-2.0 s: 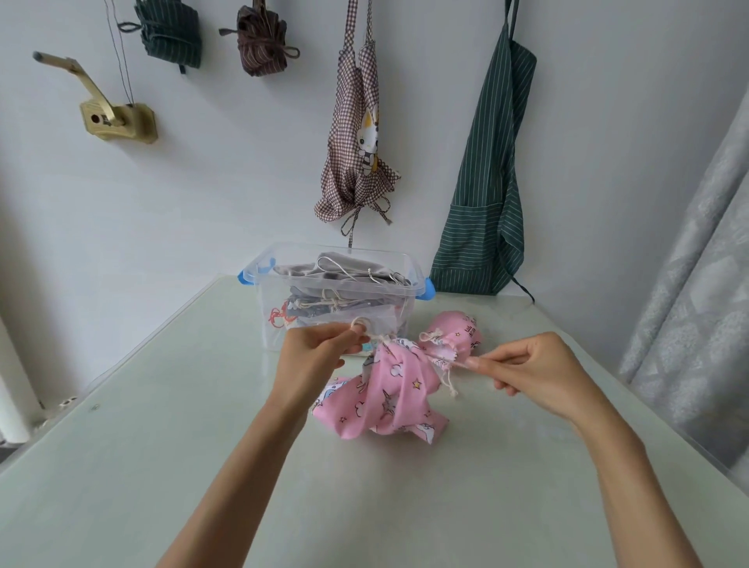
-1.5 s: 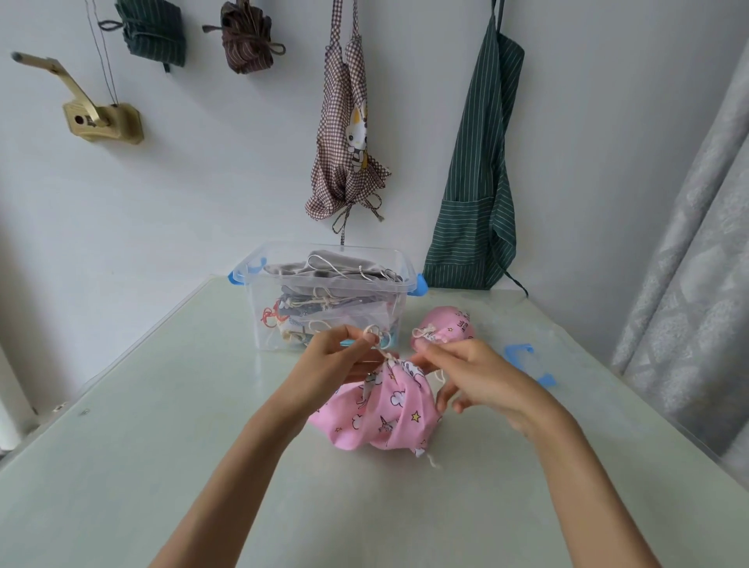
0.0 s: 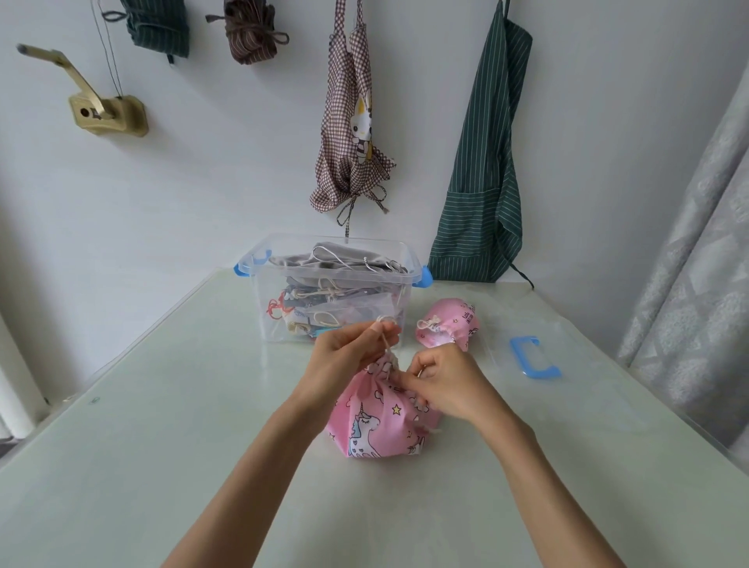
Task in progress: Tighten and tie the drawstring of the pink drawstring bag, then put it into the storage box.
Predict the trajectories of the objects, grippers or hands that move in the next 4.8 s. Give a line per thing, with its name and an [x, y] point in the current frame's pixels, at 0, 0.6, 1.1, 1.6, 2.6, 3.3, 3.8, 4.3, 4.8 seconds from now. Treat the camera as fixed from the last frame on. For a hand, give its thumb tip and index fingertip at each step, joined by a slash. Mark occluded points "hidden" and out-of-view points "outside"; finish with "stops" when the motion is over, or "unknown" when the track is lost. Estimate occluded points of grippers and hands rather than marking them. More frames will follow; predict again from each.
large pink drawstring bag: [379, 416] [382, 458] [385, 452] [384, 428] [382, 397] [389, 382] [399, 396] [378, 430] [375, 413]
left hand: [380, 327]/[398, 326] [424, 406]/[426, 439] [419, 372]/[425, 394] [408, 369]/[408, 354] [394, 323]/[388, 320] [388, 319]/[381, 325] [398, 341]/[386, 357] [356, 381]/[332, 384] [357, 411]/[354, 371]
right hand: [382, 373]/[406, 389] [429, 339]/[462, 373] [431, 413]/[404, 393] [419, 376]/[413, 392] [391, 338]/[389, 338] [425, 315]/[424, 316] [449, 310]/[458, 336] [409, 409]/[407, 381] [387, 408]/[389, 369]

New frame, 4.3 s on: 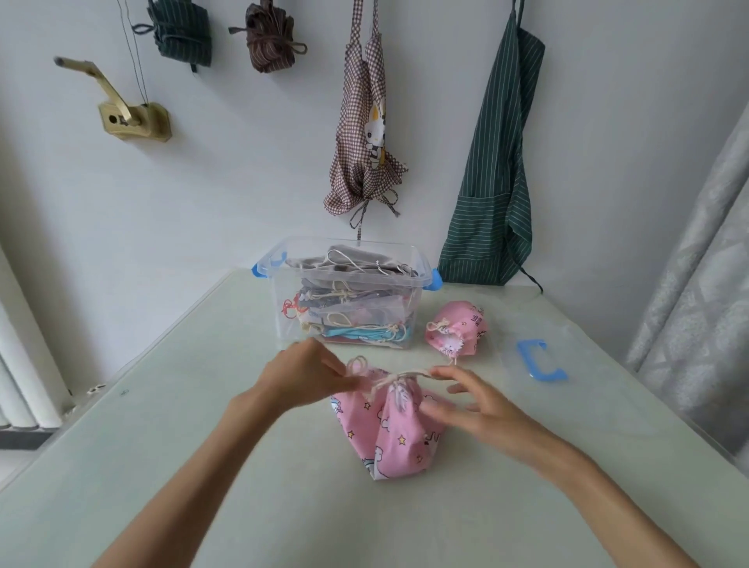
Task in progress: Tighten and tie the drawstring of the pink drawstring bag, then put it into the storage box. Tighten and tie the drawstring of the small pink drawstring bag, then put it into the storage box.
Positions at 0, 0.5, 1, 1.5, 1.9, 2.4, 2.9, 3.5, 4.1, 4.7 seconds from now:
large pink drawstring bag: [390, 426] [386, 411] [367, 189] [349, 259] [351, 261] [361, 254] [351, 255] stops
small pink drawstring bag: [456, 329] [456, 329] [456, 329] [456, 329] [456, 329] [456, 329] [457, 330] [437, 413] [430, 446] [416, 448]
left hand: [368, 380]/[345, 382] [368, 409]/[366, 370] [346, 194]/[344, 160] [351, 261]/[344, 270] [336, 267]/[333, 257] [341, 242]/[334, 227] [419, 326]/[440, 313] [398, 421]/[401, 440] [425, 493]/[405, 472] [345, 435]/[339, 439]
right hand: [419, 408]/[417, 380] [397, 407]/[399, 369] [390, 203]/[381, 169] [366, 257]/[366, 283] [376, 269]/[377, 264] [397, 266]/[391, 256] [452, 358]/[446, 357] [462, 446]/[475, 442] [440, 499]/[461, 466] [414, 470]/[428, 463]

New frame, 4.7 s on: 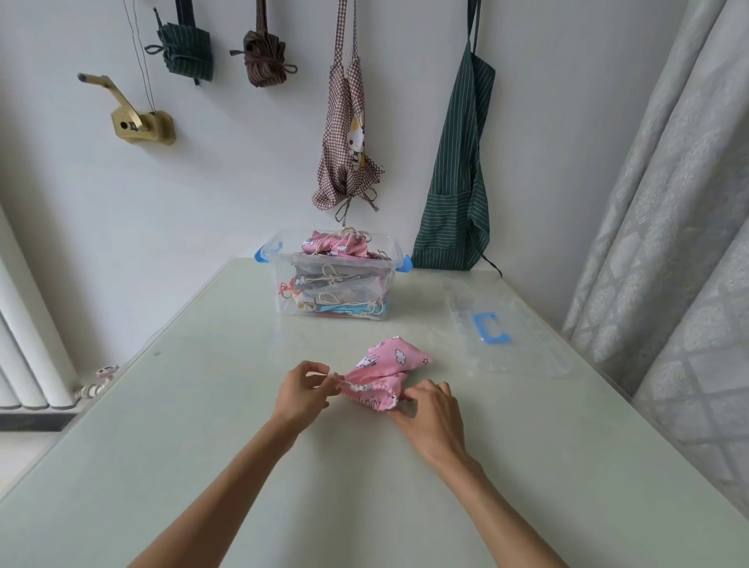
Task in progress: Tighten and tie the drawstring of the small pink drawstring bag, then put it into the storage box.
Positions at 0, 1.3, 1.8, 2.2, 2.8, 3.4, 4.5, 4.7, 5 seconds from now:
small pink drawstring bag: [384, 374] [397, 367] [398, 366] [399, 368] [401, 356] [389, 363] [394, 388] [392, 389] [388, 393]
left hand: [335, 374]/[330, 377] [386, 394]/[379, 387] [373, 391]/[357, 401] [365, 406]/[369, 385] [367, 339]/[379, 339] [376, 307]/[392, 314] [398, 349]/[406, 373] [395, 351]/[404, 360] [389, 364]/[396, 357]
right hand: [385, 398]/[396, 395] [404, 396]/[408, 395] [406, 389]/[419, 396] [407, 397]/[420, 411] [413, 372]/[417, 378] [392, 380]/[402, 386] [411, 352]/[407, 366] [410, 349]/[408, 361] [404, 365]/[408, 382]

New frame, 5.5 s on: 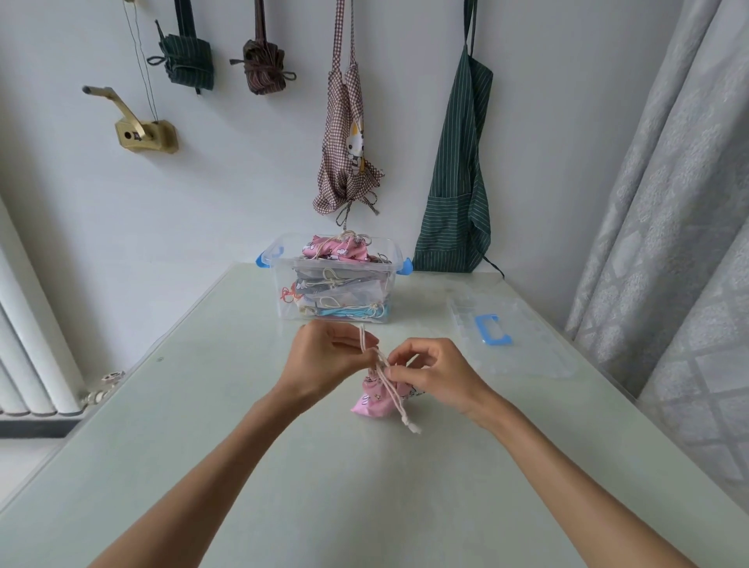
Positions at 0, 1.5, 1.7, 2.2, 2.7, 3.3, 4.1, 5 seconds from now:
small pink drawstring bag: [382, 396] [378, 373] [376, 383] [381, 406] [383, 414] [380, 401] stops
left hand: [377, 357]/[378, 347] [337, 323]/[355, 321] [340, 328]/[359, 320] [407, 363]/[414, 387] [408, 367]/[418, 398] [398, 358]/[403, 363] [382, 356]/[373, 349] [383, 343]/[378, 334]
right hand: [380, 374]/[384, 371] [434, 321]/[464, 346] [426, 343]/[455, 365] [406, 320]/[446, 349] [420, 385]/[386, 341] [419, 367]/[425, 368] [382, 352]/[380, 352] [389, 345]/[379, 342]

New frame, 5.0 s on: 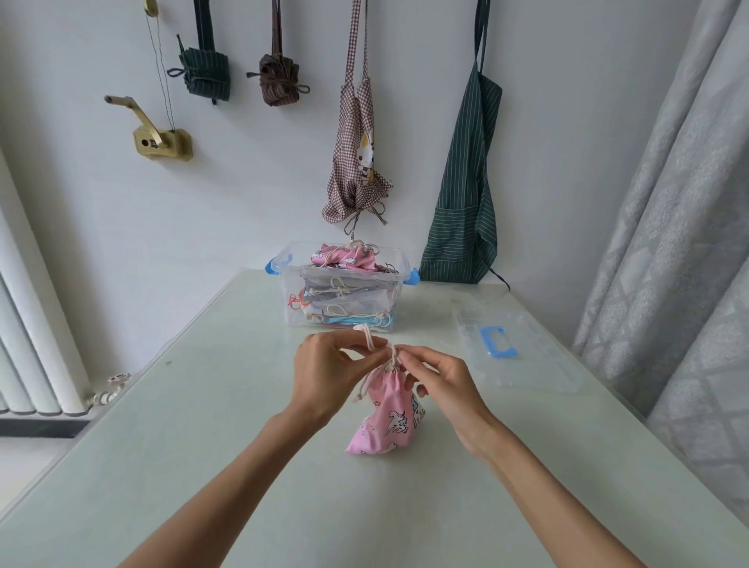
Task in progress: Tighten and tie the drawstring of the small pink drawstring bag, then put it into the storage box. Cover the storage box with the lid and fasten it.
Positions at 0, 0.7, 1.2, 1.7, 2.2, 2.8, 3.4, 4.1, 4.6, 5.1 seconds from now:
small pink drawstring bag: [387, 413] [387, 414] [382, 415] [377, 379] [379, 231] [373, 289] [386, 266] [378, 263] stops
clear box lid with blue handle: [501, 342] [501, 342] [501, 342] [501, 342] [501, 342] [501, 342] [501, 342] [500, 328] [451, 154] [346, 248]
left hand: [391, 352]/[386, 344] [372, 366]/[364, 372] [377, 399]/[376, 380] [363, 351]/[368, 350] [363, 198]/[368, 195] [354, 264]/[353, 265] [390, 227]/[400, 228] [473, 302]/[463, 328] [379, 151]/[400, 188] [295, 228]/[281, 232]
right hand: [397, 355]/[387, 352] [425, 372]/[426, 375] [408, 394]/[395, 371] [403, 379]/[403, 389] [406, 214]/[399, 209] [384, 260]/[379, 258] [449, 261]/[442, 258] [550, 328]/[555, 327] [498, 138]/[484, 135] [382, 253]/[370, 240]

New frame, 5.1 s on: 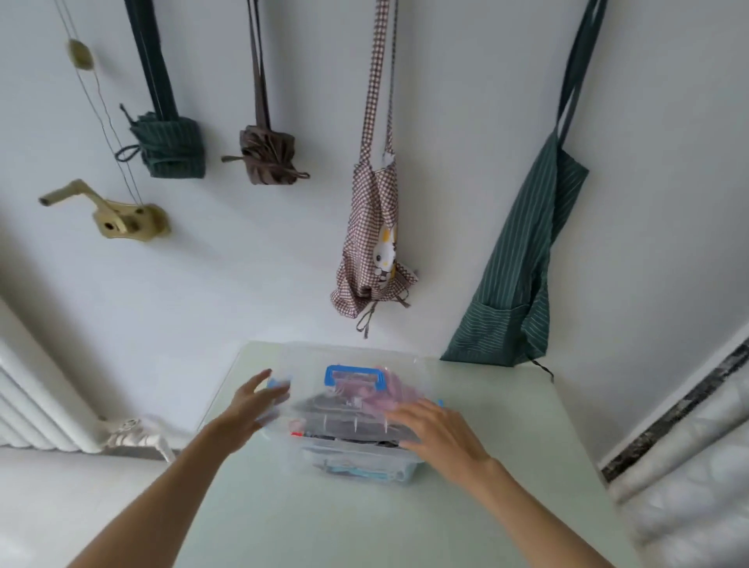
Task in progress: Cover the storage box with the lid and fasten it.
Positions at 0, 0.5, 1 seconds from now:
left hand: [288, 389]/[274, 374] [285, 397]/[276, 379] [287, 402]/[275, 413]
right hand: [397, 440]/[383, 413] [423, 409]/[435, 395] [415, 407]/[430, 428]

